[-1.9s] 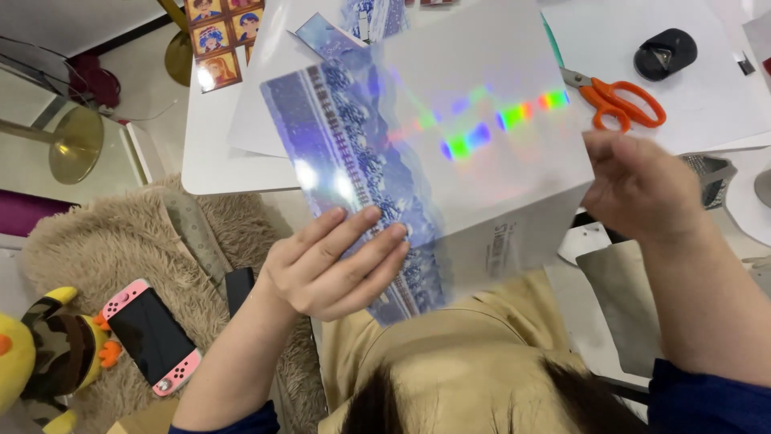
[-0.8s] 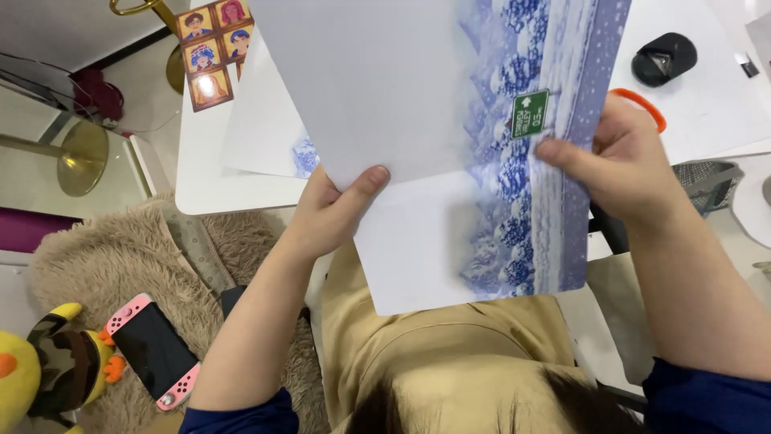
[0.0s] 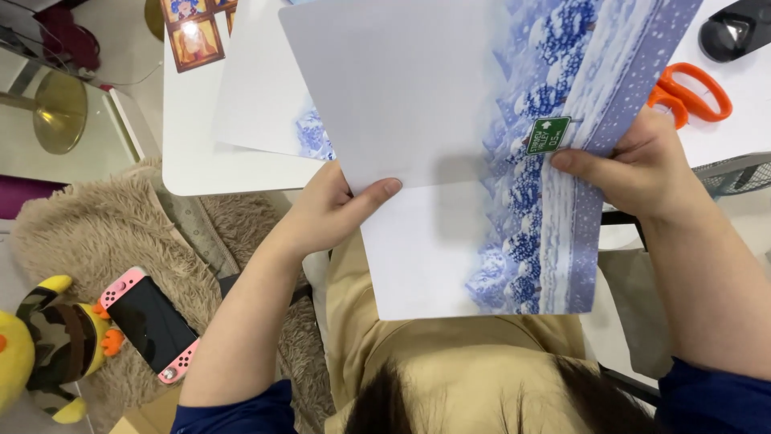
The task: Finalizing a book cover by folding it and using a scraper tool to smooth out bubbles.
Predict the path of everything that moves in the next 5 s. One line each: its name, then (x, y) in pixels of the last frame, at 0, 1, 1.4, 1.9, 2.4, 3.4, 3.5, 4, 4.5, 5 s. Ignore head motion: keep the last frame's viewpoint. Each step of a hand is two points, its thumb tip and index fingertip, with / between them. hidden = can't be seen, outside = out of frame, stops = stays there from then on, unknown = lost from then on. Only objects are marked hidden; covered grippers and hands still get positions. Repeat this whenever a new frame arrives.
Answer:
holographic winter-print book cover: (482, 163) (481, 190) (487, 242) (474, 284) (479, 292) (480, 310) (481, 310) (480, 311) (492, 297) (491, 299)
left hand: (393, 183)/(406, 172) (389, 197)/(395, 193) (382, 223)/(409, 202) (473, 329)/(475, 184) (500, 317)/(477, 240) (501, 311)/(478, 254) (502, 309)/(479, 256) (504, 305)/(483, 263) (479, 296)/(464, 248) (477, 285)/(467, 257)
right hand: (560, 159)/(551, 133) (561, 171)/(553, 144) (642, 182)/(551, 178) (518, 234)/(490, 225) (521, 253)/(511, 234) (529, 298)/(516, 247) (527, 291)/(520, 252) (532, 286)/(526, 265) (526, 276)/(514, 234) (520, 273)/(518, 249)

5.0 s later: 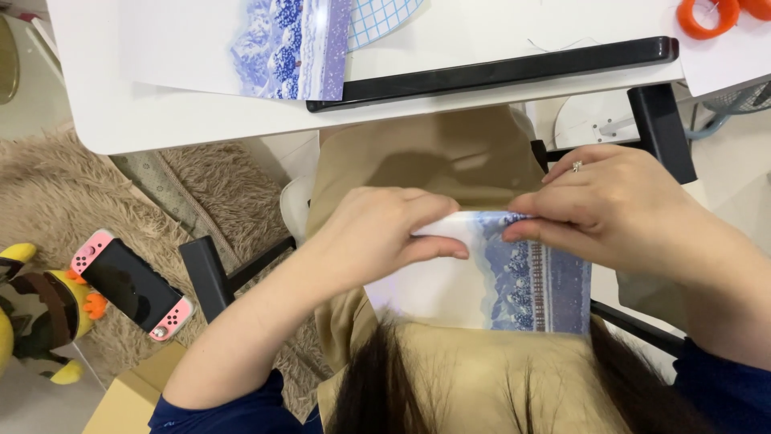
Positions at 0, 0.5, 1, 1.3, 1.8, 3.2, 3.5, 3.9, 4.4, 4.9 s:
holographic winter-print book cover: (479, 268) (496, 217) (484, 151) (491, 164) (507, 263) (458, 247) (460, 244) (459, 234) (458, 228) (453, 220)
left hand: (464, 254)/(453, 219) (375, 187)/(405, 139) (383, 142)/(366, 163) (400, 174)/(392, 171) (411, 186)/(422, 172) (421, 213)/(438, 194) (411, 197)/(431, 192) (441, 247)/(451, 196) (446, 215)/(455, 205) (412, 182)/(421, 178)
right hand: (514, 237)/(512, 207) (551, 148)/(539, 144) (531, 165)/(541, 116) (577, 178)/(553, 166) (505, 216)/(477, 161) (457, 237)/(464, 193) (461, 235)/(469, 203) (462, 233)/(474, 208) (458, 222)/(469, 205) (495, 206)/(482, 173)

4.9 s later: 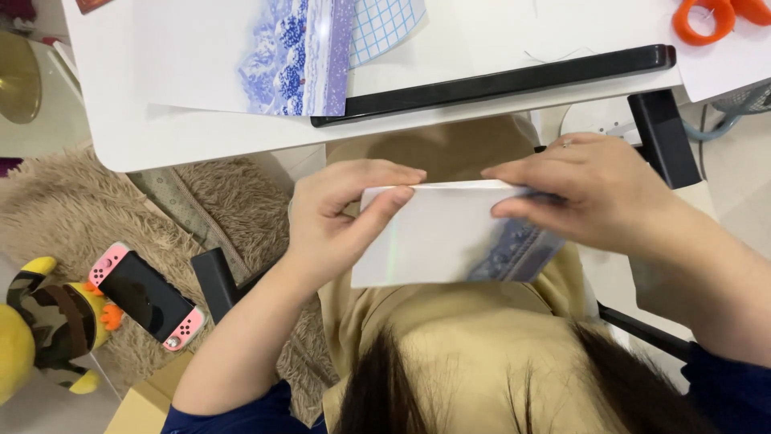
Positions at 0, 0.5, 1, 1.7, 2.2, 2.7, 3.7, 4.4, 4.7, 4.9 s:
holographic winter-print book cover: (455, 231) (454, 245) (464, 249) (453, 244) (448, 257) (458, 263) (478, 245) (476, 232) (477, 235) (480, 222)
left hand: (412, 196)/(421, 192) (431, 220)/(431, 226) (440, 234)/(449, 235) (457, 218)/(455, 199) (463, 216)/(455, 223) (463, 225)/(471, 234) (451, 232)/(437, 214) (429, 228)/(416, 217) (419, 214)/(414, 214) (392, 185)/(408, 186)
right hand: (497, 216)/(483, 184) (481, 228)/(482, 222) (483, 218)/(485, 226) (496, 212)/(495, 202) (496, 230)/(508, 218) (490, 237)/(549, 227) (534, 221)/(530, 218) (523, 224)/(505, 198) (534, 219)/(506, 211) (568, 207)/(544, 202)

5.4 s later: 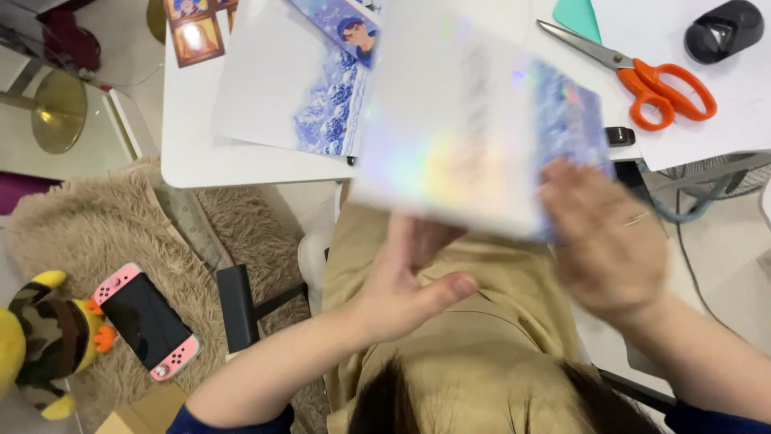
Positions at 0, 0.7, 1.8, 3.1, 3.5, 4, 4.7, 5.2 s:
holographic winter-print book cover: (476, 127) (483, 149) (492, 167) (481, 175) (517, 143) (532, 136) (500, 176) (562, 187)
left hand: (470, 270)/(457, 194) (428, 188)/(420, 168) (427, 192)/(419, 159) (450, 213)/(430, 155) (453, 218)/(458, 190) (450, 211)/(460, 207) (446, 163)/(444, 144) (504, 187)/(522, 178)
right hand: (574, 230)/(547, 189) (537, 183)/(529, 164) (547, 178)/(548, 148) (517, 172)/(514, 164) (570, 149)/(552, 123) (580, 144)/(568, 121) (552, 178)/(545, 161) (598, 183)/(596, 166)

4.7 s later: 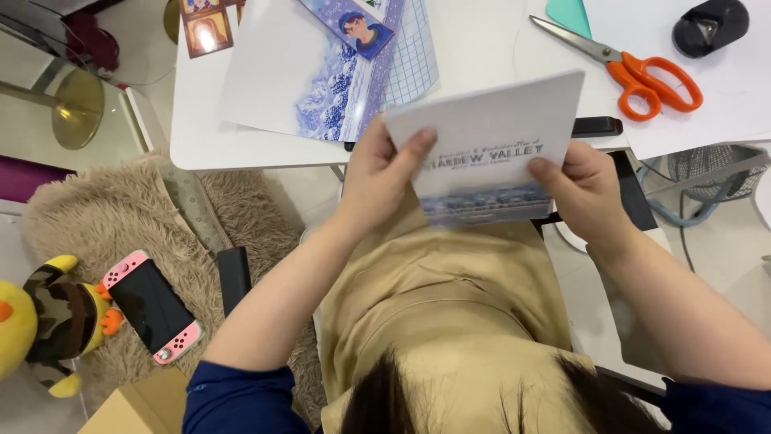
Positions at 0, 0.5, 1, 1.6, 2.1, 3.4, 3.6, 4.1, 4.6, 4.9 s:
holographic winter-print book cover: (484, 154) (539, 160) (540, 202) (520, 127) (526, 67) (562, 55) (567, 58) (591, 48) (496, 33) (525, 8)
left hand: (431, 138)/(431, 122) (479, 152)/(499, 148) (475, 169)/(486, 150) (459, 169)/(454, 130) (472, 120)/(441, 56) (536, 152)/(523, 51) (533, 158)/(520, 54) (502, 108)/(491, 50) (378, 129)/(392, 151) (417, 91)/(406, 112)
right hand: (536, 159)/(530, 143) (577, 160)/(575, 144) (621, 149)/(601, 143) (740, 47)/(699, 37) (573, 131)/(563, 98) (630, 119)/(584, 120) (629, 123)/(582, 114) (624, 134)/(594, 108) (613, 129)/(598, 93) (638, 121)/(635, 74)

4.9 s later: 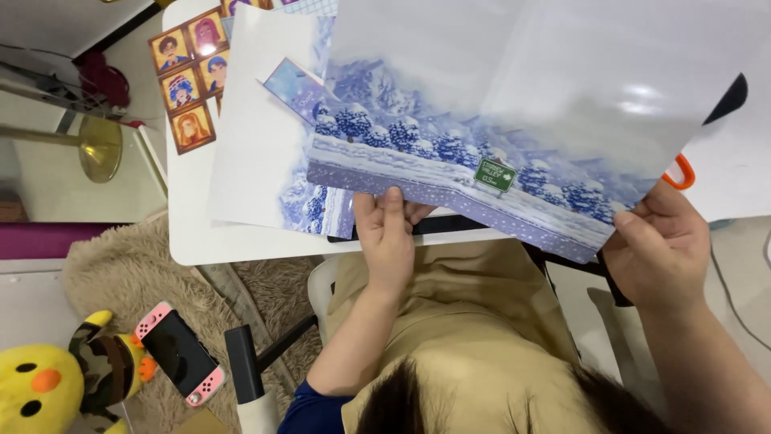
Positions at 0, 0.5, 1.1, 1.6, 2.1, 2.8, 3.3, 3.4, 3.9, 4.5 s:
holographic winter-print book cover: (494, 108) (494, 115) (522, 102) (520, 106) (513, 104) (359, 92) (385, 93) (389, 93) (378, 91) (393, 90)
left hand: (393, 195)/(384, 214) (358, 190)/(324, 175) (355, 203)/(351, 195) (363, 203)/(358, 202) (365, 208)/(364, 195) (398, 187)/(377, 175) (366, 178)/(402, 177) (420, 196)/(404, 185) (395, 185)/(400, 191) (396, 193)/(411, 190)
right hand: (620, 220)/(617, 167) (634, 214)/(629, 188) (651, 206)/(658, 184) (638, 206)/(633, 159) (609, 189)/(628, 141) (508, 149)/(529, 86) (500, 127)/(513, 103) (499, 126)/(511, 102) (499, 131)/(507, 102) (506, 137)/(517, 109)

